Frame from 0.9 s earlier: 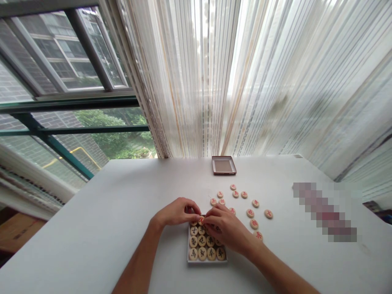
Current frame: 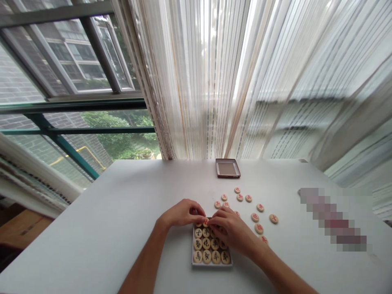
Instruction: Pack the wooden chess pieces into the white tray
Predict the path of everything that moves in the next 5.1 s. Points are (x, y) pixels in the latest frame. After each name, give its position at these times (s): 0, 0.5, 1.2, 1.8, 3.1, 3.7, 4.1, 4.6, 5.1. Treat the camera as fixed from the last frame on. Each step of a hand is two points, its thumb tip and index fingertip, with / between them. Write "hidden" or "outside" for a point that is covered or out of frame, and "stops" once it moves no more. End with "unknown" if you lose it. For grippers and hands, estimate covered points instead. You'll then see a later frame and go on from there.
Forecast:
round wooden chess piece with red character: (258, 229) (258, 229) (258, 229) (258, 229) (257, 228) (220, 205) (220, 208) stops
left hand: (206, 221)/(206, 219) (207, 222)/(207, 219) (207, 222)/(206, 219) (207, 201)/(203, 209) (209, 207)/(208, 210) (219, 209)/(219, 207) (222, 211)/(222, 207) (221, 211)/(222, 209) (219, 215)/(221, 210)
right hand: (212, 227)/(207, 228) (213, 227)/(207, 226) (215, 221)/(211, 223) (271, 228)/(269, 229) (257, 227)/(263, 231) (224, 214)/(223, 208) (224, 216)/(221, 211) stops

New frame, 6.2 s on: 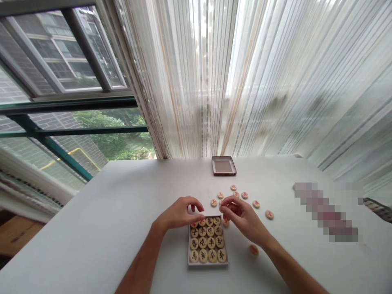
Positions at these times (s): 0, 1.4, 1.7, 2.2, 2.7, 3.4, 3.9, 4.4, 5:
left hand: (204, 219)/(203, 213) (216, 209)/(215, 205) (217, 212)/(216, 205) (216, 209)/(218, 206) (216, 212)/(217, 206) (213, 210)/(213, 208) (215, 210)/(215, 207) (216, 212)/(215, 207) (215, 214)/(214, 209)
right hand: (222, 209)/(222, 208) (220, 212)/(215, 205) (220, 213)/(216, 206) (220, 212)/(217, 208) (222, 209)/(219, 207) (219, 214)/(217, 207) (220, 213)/(215, 205) (217, 216)/(215, 208) (217, 217)/(215, 211)

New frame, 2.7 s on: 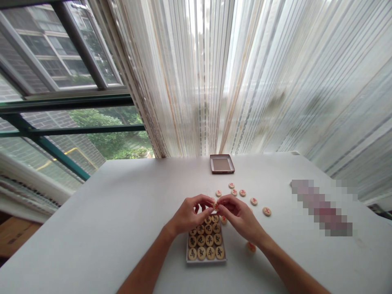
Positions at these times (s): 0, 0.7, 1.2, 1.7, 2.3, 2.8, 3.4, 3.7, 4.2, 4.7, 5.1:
round wooden chess piece with red character: (216, 207) (216, 207) (214, 205) (214, 207) (213, 208) (213, 213) (207, 219) stops
left hand: (214, 209)/(215, 203) (211, 208)/(211, 206) (213, 208)/(213, 204) (214, 210)/(213, 204) (212, 211)/(212, 207) (202, 220)/(203, 213) (197, 226)/(197, 214) (196, 224)/(197, 215) (204, 213)/(204, 209) (208, 214)/(208, 212) (207, 209)/(208, 211)
right hand: (220, 207)/(217, 205) (217, 211)/(215, 204) (217, 210)/(213, 203) (215, 213)/(213, 205) (215, 214)/(213, 208) (214, 214)/(214, 214) (208, 218)/(210, 220) (210, 217)/(211, 220) (214, 215)/(212, 217) (244, 189)/(241, 191) (244, 193)/(241, 195)

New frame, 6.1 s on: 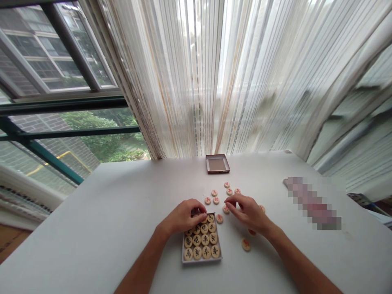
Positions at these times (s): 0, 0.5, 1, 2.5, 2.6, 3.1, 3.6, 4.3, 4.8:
right hand: (228, 204)/(226, 206) (228, 206)/(225, 208) (228, 206)/(225, 208) (228, 196)/(225, 197) (234, 189)/(230, 189) (262, 200)/(260, 199) (261, 210)/(260, 208) (220, 192)/(218, 190) (215, 189)/(212, 189)

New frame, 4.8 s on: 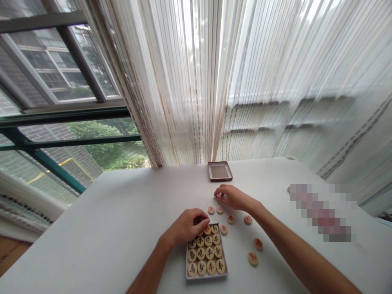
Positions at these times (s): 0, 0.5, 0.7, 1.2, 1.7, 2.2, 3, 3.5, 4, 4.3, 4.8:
round wooden chess piece with red character: (218, 197) (219, 210) (214, 214) (217, 218) (224, 211) (221, 216) (217, 218) stops
left hand: (209, 221)/(210, 223) (211, 212)/(211, 211) (216, 216)/(213, 213) (215, 220)/(216, 215) (209, 230)/(209, 225) (210, 217)/(212, 215) (216, 222)/(218, 217) (215, 220)/(217, 216) (217, 222)/(215, 215) (216, 222)/(215, 214) (216, 219)/(216, 216)
right hand: (218, 198)/(215, 198) (222, 214)/(219, 211) (218, 222)/(215, 218) (220, 223)/(217, 218) (225, 213)/(224, 210) (222, 216)/(222, 213) (218, 222)/(218, 219) (218, 223)/(216, 216) (218, 223)/(215, 214) (218, 221)/(216, 214) (219, 221)/(217, 218)

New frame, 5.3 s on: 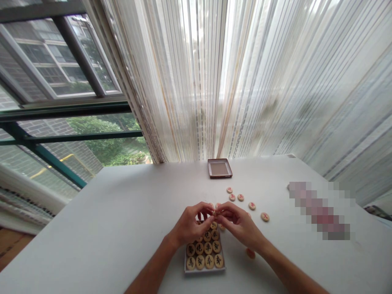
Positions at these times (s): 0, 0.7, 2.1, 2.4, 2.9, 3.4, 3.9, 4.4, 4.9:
left hand: (214, 217)/(216, 212) (207, 223)/(208, 222) (208, 233)/(208, 221) (208, 232)/(208, 221) (207, 232)/(208, 222) (207, 223)/(208, 222) (214, 217)/(214, 211) (217, 223)/(216, 214) (216, 221)/(217, 214)

